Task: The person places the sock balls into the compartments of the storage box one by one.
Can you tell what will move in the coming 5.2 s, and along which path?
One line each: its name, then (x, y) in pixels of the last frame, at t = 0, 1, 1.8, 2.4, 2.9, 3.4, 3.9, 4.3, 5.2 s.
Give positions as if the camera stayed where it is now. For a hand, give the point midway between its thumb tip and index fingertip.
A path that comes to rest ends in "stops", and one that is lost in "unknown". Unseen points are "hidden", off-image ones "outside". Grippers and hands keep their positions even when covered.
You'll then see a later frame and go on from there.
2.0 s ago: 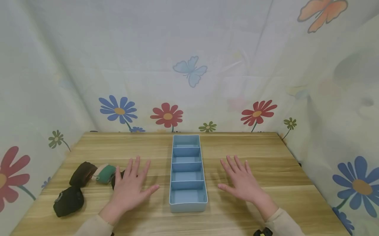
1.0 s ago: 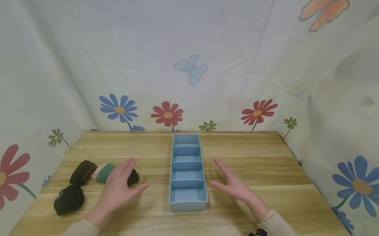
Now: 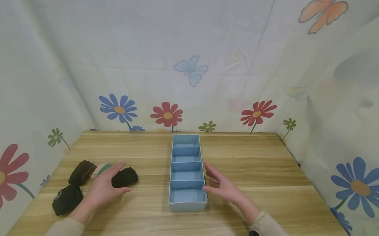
plain black sock ball: (125, 178) (127, 177) (127, 177) (132, 174) (145, 167) (155, 160) (164, 151) (174, 144) (182, 138)
left hand: (126, 174) (126, 175) (126, 175) (131, 172) (142, 164) (152, 157) (162, 149) (172, 142) (179, 136)

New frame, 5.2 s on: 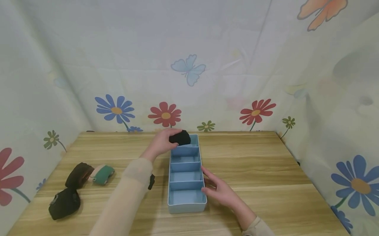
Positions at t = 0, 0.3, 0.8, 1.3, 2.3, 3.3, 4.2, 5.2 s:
plain black sock ball: (180, 138) (180, 138) (183, 139) (185, 143) stops
left hand: (177, 136) (177, 136) (180, 137) (182, 139) (179, 139) (165, 148) (144, 157) (104, 165)

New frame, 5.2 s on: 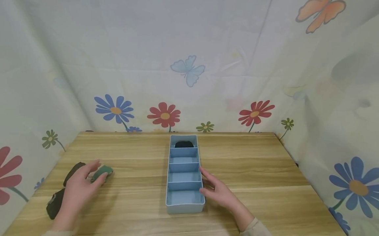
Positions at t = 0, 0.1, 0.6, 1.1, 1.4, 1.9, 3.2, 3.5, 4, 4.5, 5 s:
black sock ball with emblem: (57, 205) (57, 205) (57, 205) (57, 205) (57, 205) (63, 201) (67, 197) (68, 197) (71, 195) (78, 185) (96, 180)
left hand: (103, 165) (97, 166) (68, 174) (59, 179) (59, 183) (64, 190) (72, 191) (74, 191) (75, 189) (82, 180) (100, 175)

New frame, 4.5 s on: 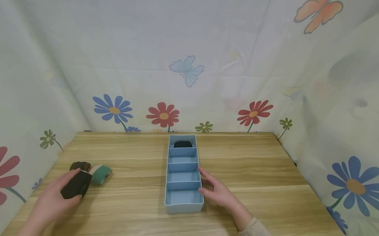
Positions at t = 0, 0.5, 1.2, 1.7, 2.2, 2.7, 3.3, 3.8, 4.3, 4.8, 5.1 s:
black sock ball with emblem: (77, 186) (94, 180) (116, 173) (130, 164) (145, 157) (160, 152) (174, 147) (181, 151) (183, 153) (184, 155) (184, 156)
left hand: (81, 180) (98, 175) (119, 169) (131, 161) (145, 155) (160, 149) (173, 145) (180, 150) (182, 151) stops

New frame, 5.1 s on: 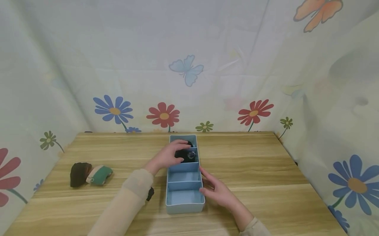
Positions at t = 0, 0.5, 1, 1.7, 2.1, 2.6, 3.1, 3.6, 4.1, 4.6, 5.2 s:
left hand: (184, 152) (181, 151) (173, 151) (161, 151) (152, 152) (138, 153) (123, 155) (111, 157) (105, 162) (104, 166) (110, 170)

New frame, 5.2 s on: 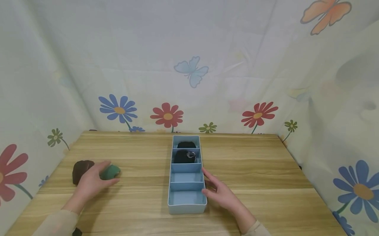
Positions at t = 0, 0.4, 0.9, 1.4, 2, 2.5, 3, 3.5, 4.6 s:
green and cream sock ball: (109, 172) (113, 173) (117, 173) (124, 169) (139, 167) (152, 166) (165, 165) (177, 168) (186, 173)
left hand: (113, 169) (117, 170) (118, 169) (126, 165) (141, 164) (153, 162) (166, 163) (179, 166) (188, 170)

